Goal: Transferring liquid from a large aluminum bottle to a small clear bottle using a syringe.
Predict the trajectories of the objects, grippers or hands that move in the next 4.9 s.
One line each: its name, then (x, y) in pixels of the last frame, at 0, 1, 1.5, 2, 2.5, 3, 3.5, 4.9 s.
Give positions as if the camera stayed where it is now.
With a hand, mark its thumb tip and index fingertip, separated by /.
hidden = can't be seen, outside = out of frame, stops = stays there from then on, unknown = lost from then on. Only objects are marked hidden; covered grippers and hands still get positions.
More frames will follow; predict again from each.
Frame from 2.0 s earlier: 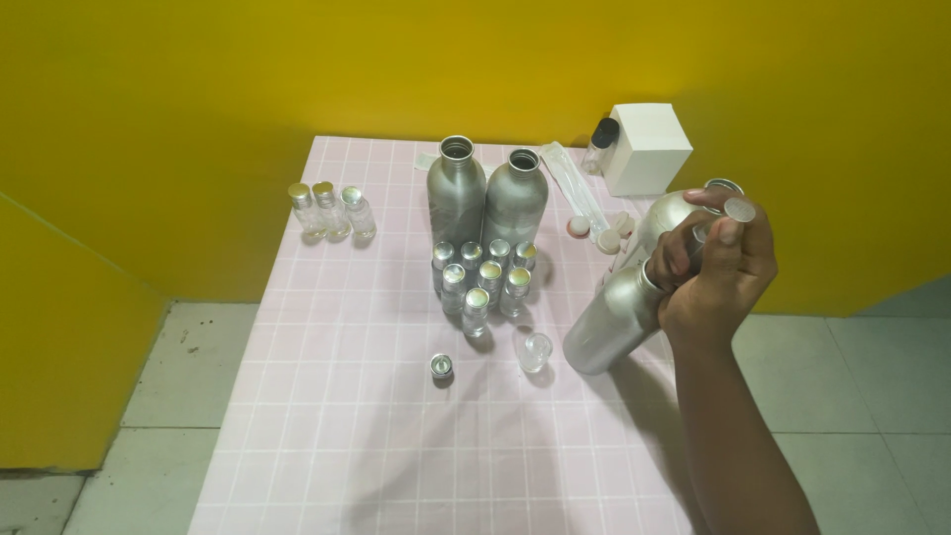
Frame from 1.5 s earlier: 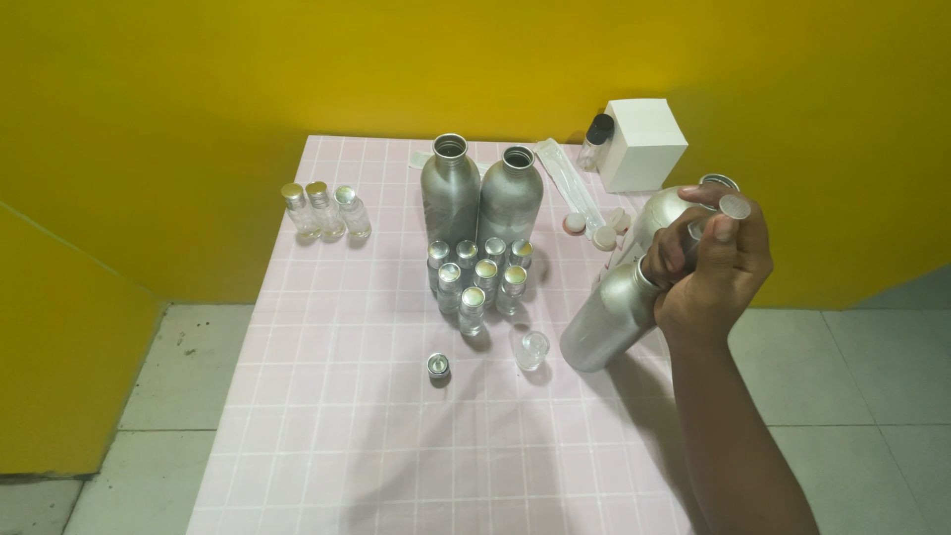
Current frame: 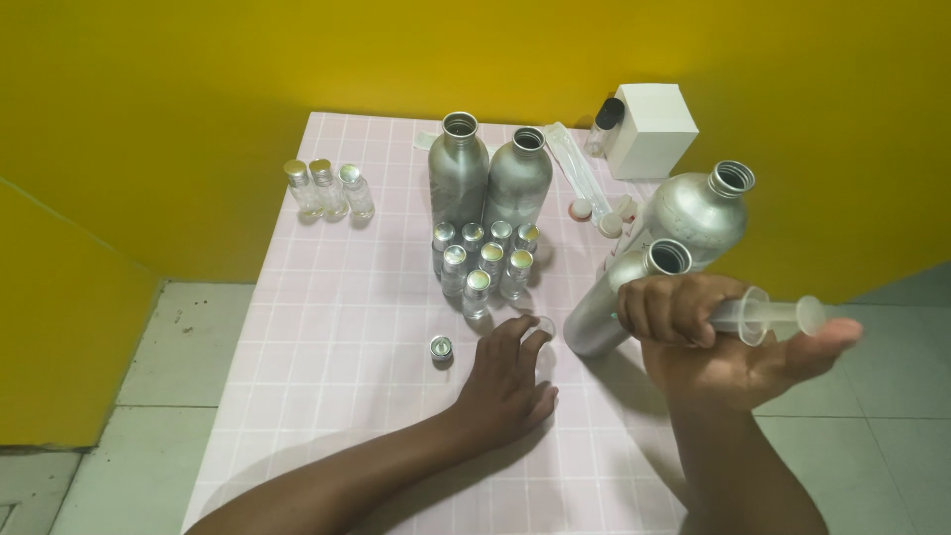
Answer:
clear plastic syringe: (728, 315) (624, 287) (616, 286) (775, 306) (675, 232) (642, 210) (660, 212) (829, 232)
small clear uncapped bottle: (541, 333) (535, 344) (534, 352) (528, 332) stops
slim plain aluminum bottle: (612, 305) (612, 305) (612, 305) (612, 305) (610, 286) (589, 242) (586, 225) (586, 225)
left hand: (551, 389)/(547, 327) (556, 363)/(535, 319) (560, 371)/(540, 323) (543, 350)/(542, 322) stops
right hand: (850, 341)/(713, 345) (677, 260)/(627, 307) (664, 265)/(621, 310) (718, 314)/(740, 270) (633, 232)/(656, 226) (595, 204)/(652, 186) (628, 202)/(662, 155) (839, 240)/(843, 173)

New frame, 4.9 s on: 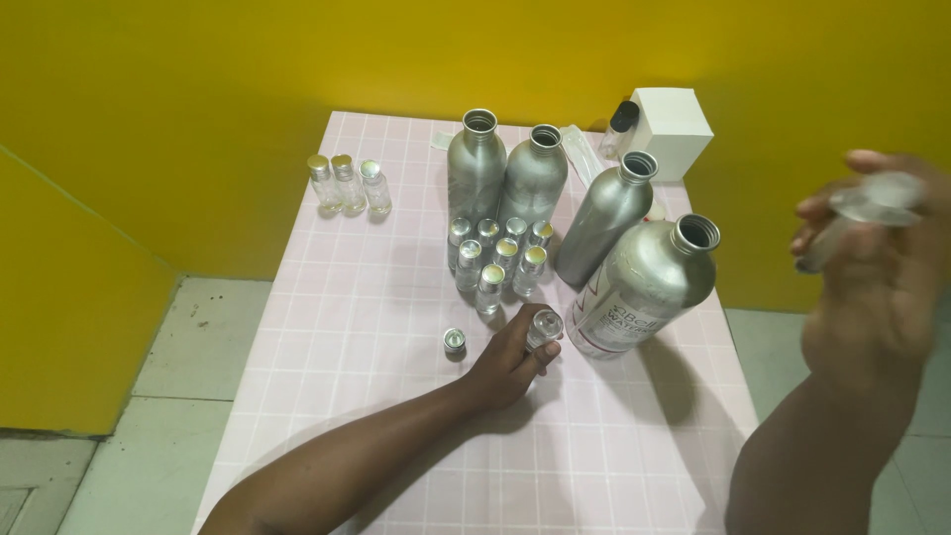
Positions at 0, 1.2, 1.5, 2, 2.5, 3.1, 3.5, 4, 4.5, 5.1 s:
clear plastic syringe: (847, 226) (739, 211) (740, 212) (743, 207) (745, 202) (751, 203) (766, 208) (768, 210) (840, 314) (653, 284)
small clear uncapped bottle: (542, 330) (569, 368) (544, 336) (536, 325) (536, 323) (538, 329) (542, 335) (542, 334) (544, 335) (547, 339)
left hand: (554, 347)/(556, 323) (573, 384)/(583, 321) (555, 352)/(563, 316) (551, 339)/(549, 307) (551, 337)/(547, 307) (552, 342)/(549, 310) (556, 348)/(554, 317) (556, 348)/(554, 317) (556, 352)/(558, 323) (561, 360)/(556, 326)
right hand: (857, 233)/(862, 168) (762, 172)/(774, 162) (757, 176)/(778, 172) (767, 173)/(776, 171) (769, 170)/(762, 167) (783, 173)/(758, 172) (815, 185)/(781, 172) (824, 192)/(787, 171) (882, 356)/(862, 331) (726, 265)/(653, 309)

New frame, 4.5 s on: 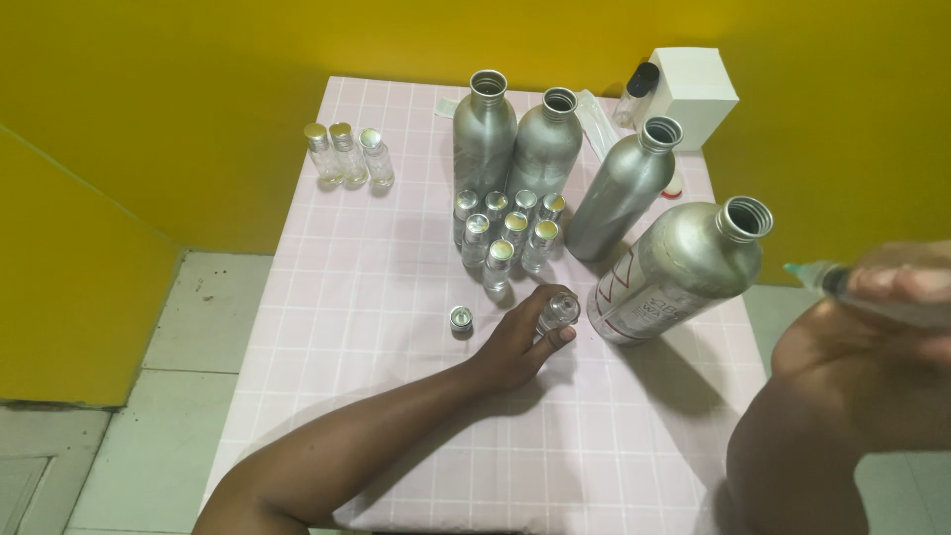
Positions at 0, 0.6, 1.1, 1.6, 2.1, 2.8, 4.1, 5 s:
clear plastic syringe: (892, 297) (681, 262) (683, 255) (693, 259) (878, 258) (785, 185) (825, 171) (907, 228)
left hand: (570, 332)/(572, 301) (575, 340)/(570, 304) (580, 342)/(551, 303) (577, 344)/(563, 302) (577, 342)/(571, 307) (577, 342)/(573, 308) (580, 343)/(578, 313) (568, 329)/(572, 294)
right hand: (937, 344)/(917, 316) (767, 242)/(679, 289) (760, 229)/(684, 278) (749, 240)/(691, 281) (943, 294)/(875, 227) (810, 151)/(800, 140) (878, 148)/(834, 127) (922, 227)/(937, 208)

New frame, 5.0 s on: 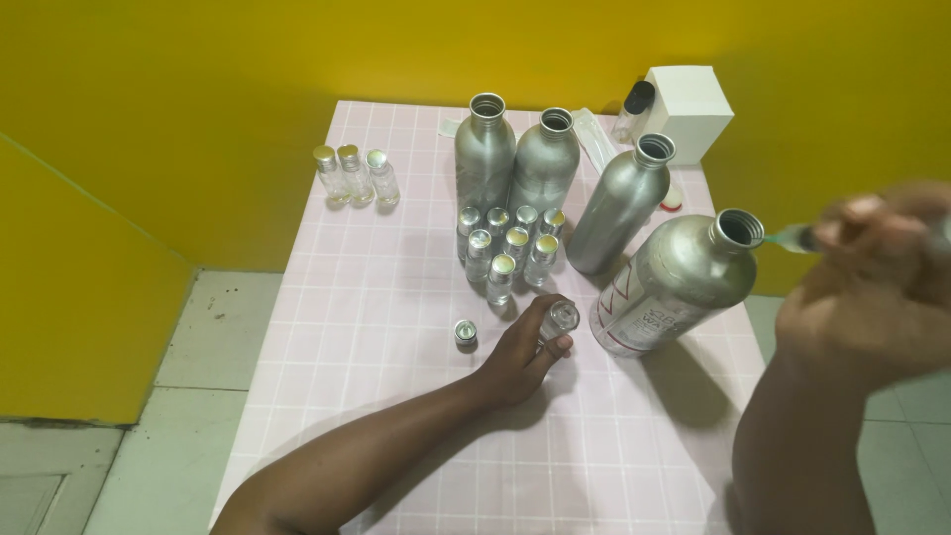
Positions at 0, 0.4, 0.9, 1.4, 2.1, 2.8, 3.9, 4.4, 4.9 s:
clear plastic syringe: (884, 238) (739, 292) (648, 267) (644, 277) (664, 283) (629, 267) (778, 192) (794, 187) (805, 182)
small clear uncapped bottle: (557, 322) (556, 325) (559, 329) (564, 333) (557, 342) stops
left hand: (566, 341)/(569, 306) (567, 342)/(567, 306) (574, 347)/(572, 307) (575, 352)/(573, 318) (579, 358)/(555, 325) (578, 362)/(566, 317) (576, 358)/(565, 324) stops
right hand: (898, 237)/(911, 219) (860, 335)/(711, 317) (719, 249)/(642, 298) (692, 239)/(633, 308) (722, 247)/(671, 302) (694, 232)/(622, 263) (801, 170)/(786, 159) (827, 161)/(797, 142) (843, 161)/(808, 134)

